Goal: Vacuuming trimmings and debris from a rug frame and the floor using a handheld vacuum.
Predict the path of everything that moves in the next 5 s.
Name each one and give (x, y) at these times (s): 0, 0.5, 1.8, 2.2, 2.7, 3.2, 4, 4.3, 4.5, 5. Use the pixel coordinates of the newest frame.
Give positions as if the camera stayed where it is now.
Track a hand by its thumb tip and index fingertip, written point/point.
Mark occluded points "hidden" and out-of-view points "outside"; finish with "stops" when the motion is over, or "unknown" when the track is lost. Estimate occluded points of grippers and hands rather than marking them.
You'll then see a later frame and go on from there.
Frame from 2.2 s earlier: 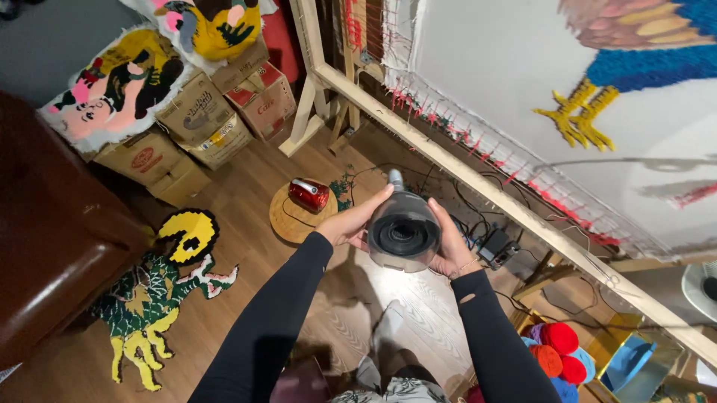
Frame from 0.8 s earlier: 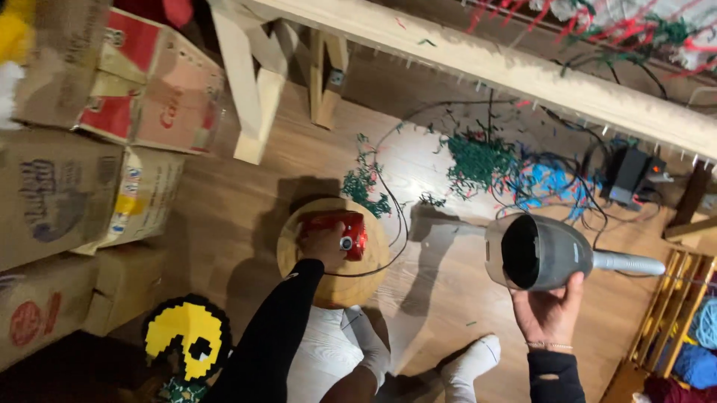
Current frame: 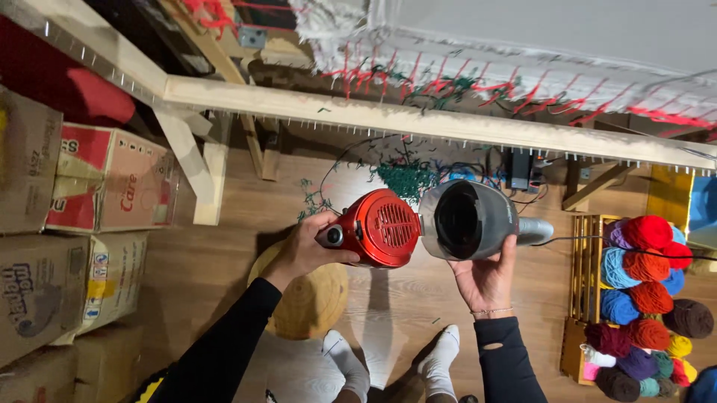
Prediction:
red handheld vacuum body: (372, 229) (396, 250) (414, 269) (434, 271) (434, 272) (454, 288) (421, 267) (426, 273) (436, 273) (444, 274)
grey vacuum dust canister with hose: (473, 221) (468, 250) (483, 264) (493, 265) (493, 266) (511, 273) (535, 277) (515, 275) (507, 274) (500, 273)
left hand: (356, 261)/(346, 237) (396, 285)/(380, 248) (427, 316)/(418, 238) (445, 314)/(433, 236) (443, 320)/(434, 240) (448, 328)/(439, 243) (386, 284)/(390, 217) (408, 293)/(409, 224) (425, 312)/(425, 233) (449, 321)/(440, 237)
right hand: (515, 237)/(479, 212) (463, 275)/(495, 243) (473, 297)/(509, 257) (483, 297)/(516, 256) (482, 298)/(513, 259) (559, 284)/(530, 256) (612, 284)/(548, 251) (561, 285)/(556, 252) (534, 284)/(552, 255) (523, 285)/(541, 258)

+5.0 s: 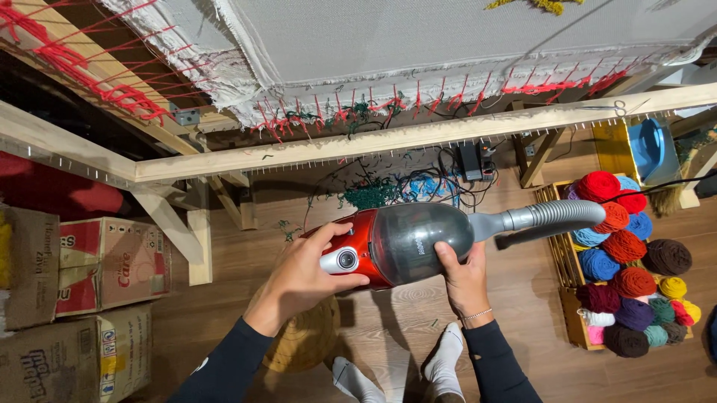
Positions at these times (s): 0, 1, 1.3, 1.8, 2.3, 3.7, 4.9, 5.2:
red handheld vacuum body: (350, 249) (277, 278) (259, 258) (302, 227) (313, 194) (298, 192) (245, 196) (239, 199)
grey vacuum dust canister with hose: (422, 241) (337, 272) (315, 260) (362, 236) (369, 207) (359, 196) (312, 205) (306, 208)
left hand: (368, 283)/(352, 225) (279, 265)/(265, 259) (259, 254)/(243, 243) (317, 209)/(293, 199) (326, 183)/(306, 186) (310, 174)/(293, 186) (260, 177)/(243, 190) (253, 180)/(236, 192)
right hand: (438, 244)/(452, 220) (603, 213)/(576, 224) (619, 176)/(606, 188) (486, 124)/(495, 116) (457, 139)/(462, 133) (457, 118)/(458, 104) (384, 146)/(393, 137) (368, 156)/(373, 141)

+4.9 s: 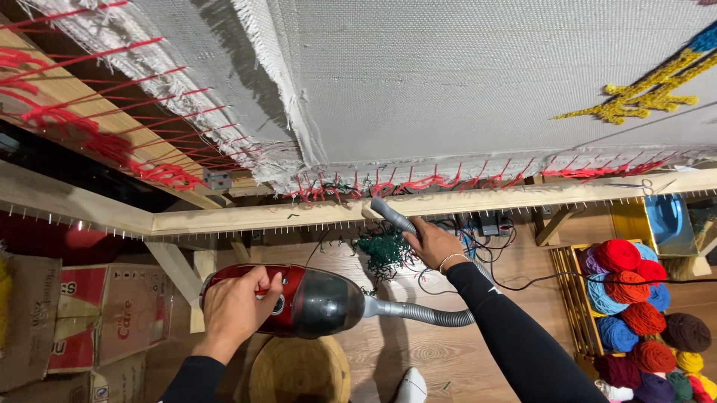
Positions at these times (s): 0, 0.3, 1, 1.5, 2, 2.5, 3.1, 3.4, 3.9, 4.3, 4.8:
red handheld vacuum body: (262, 298) (255, 301) (235, 313) (238, 306) (244, 315) (235, 346) (252, 328) (241, 337) (239, 337) (265, 329) (300, 325)
grey vacuum dust canister with hose: (329, 302) (324, 307) (309, 313) (313, 308) (321, 318) (311, 338) (324, 325) (315, 332) (309, 344) (326, 341) (354, 344)
left hand: (280, 277)/(260, 290) (272, 279)/(252, 292) (251, 289)/(236, 305) (255, 284)/(239, 300) (261, 291)/(243, 305) (244, 322)/(226, 341) (264, 306)/(252, 321) (255, 315)/(240, 331) (262, 321)/(250, 338) (287, 314)/(270, 328) (321, 314)/(304, 322)
right hand: (405, 235)/(413, 223) (389, 247)/(393, 229) (350, 231)/(358, 216) (431, 217)/(439, 201) (434, 240)/(447, 231) (432, 201)/(435, 205) (375, 239)/(376, 235) (312, 238)/(321, 236) (369, 268)/(380, 262) (430, 265)/(440, 265) (489, 275)/(498, 278)

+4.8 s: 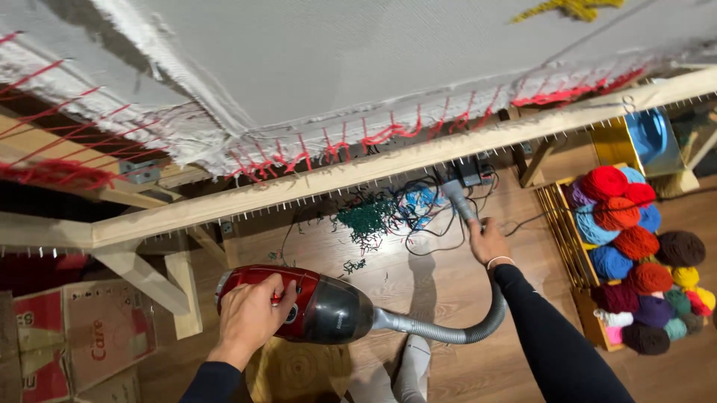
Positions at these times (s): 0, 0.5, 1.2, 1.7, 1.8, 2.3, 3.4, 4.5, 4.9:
red handheld vacuum body: (271, 301) (321, 288) (341, 289) (260, 290) (245, 294) (234, 321) (176, 356) (150, 355) (158, 381)
grey vacuum dust canister with hose: (338, 312) (365, 313) (351, 334) (296, 320) (286, 319) (288, 337) (247, 363) (235, 352) (244, 367)
left hand: (292, 286)/(275, 297) (346, 280)/(325, 286) (359, 301)/(347, 296) (280, 286)/(263, 290) (265, 288)/(248, 293) (252, 313)/(238, 321) (197, 348)/(188, 355) (171, 347)/(162, 358) (178, 368)/(168, 383)
right hand: (471, 220)/(482, 222) (523, 306)/(523, 314) (444, 370)/(445, 365) (385, 301)/(388, 295) (378, 300)/(381, 293) (365, 299)/(364, 288) (302, 285)/(311, 277) (267, 280)/(283, 274) (266, 305)/(278, 296)

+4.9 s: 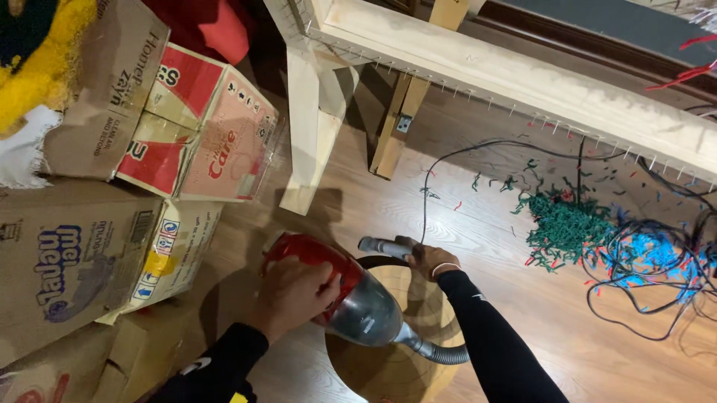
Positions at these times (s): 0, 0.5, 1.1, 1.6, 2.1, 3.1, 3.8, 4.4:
red handheld vacuum body: (311, 274) (282, 284) (317, 263) (317, 264) (271, 281) (205, 252) (396, 238) (501, 270)
grey vacuum dust canister with hose: (367, 312) (344, 310) (363, 305) (365, 303) (329, 311) (299, 294) (389, 293) (470, 325)
left hand: (337, 278)/(319, 285) (308, 285)/(293, 293) (340, 274)/(325, 281) (344, 273)/(329, 281) (312, 298)/(292, 298) (260, 311)/(215, 327) (418, 274)/(408, 264) (514, 324)/(485, 287)
right hand: (405, 258)/(415, 255) (377, 247)/(382, 231) (464, 260)/(471, 255) (466, 241)/(474, 240) (449, 255)/(450, 260) (430, 220)/(434, 229) (510, 290)/(512, 297) (541, 298)/(541, 300)

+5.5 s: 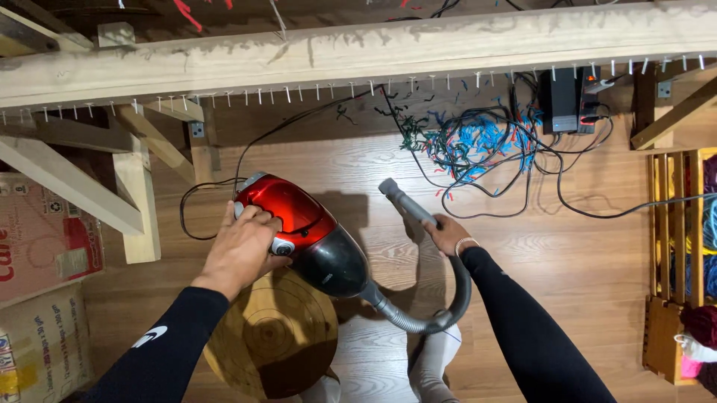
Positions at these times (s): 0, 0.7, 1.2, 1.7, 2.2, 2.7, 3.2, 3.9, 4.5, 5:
red handheld vacuum body: (281, 215) (305, 235) (345, 221) (393, 207) (398, 193) (377, 191) (356, 190) (339, 190) (353, 206) (381, 210)
grey vacuum dust canister with hose: (334, 264) (352, 285) (386, 267) (425, 255) (428, 244) (416, 240) (399, 237) (382, 244) (386, 263) (411, 264)
left hand: (285, 264)/(277, 226) (309, 286)/(299, 247) (352, 271)/(340, 234) (397, 255)/(388, 216) (403, 240)/(392, 201) (386, 237)/(371, 197) (363, 234)/(346, 199) (344, 237)/(335, 194) (349, 252)/(347, 211) (380, 256)/(372, 221)
right hand: (423, 221)/(430, 225) (483, 258)/(482, 253) (511, 229)/(508, 228) (551, 231)/(545, 235) (556, 216)/(548, 222) (531, 189)/(526, 195) (508, 187)/(504, 193) (453, 174)/(452, 180) (495, 232)/(491, 242) (540, 235)/(532, 242)

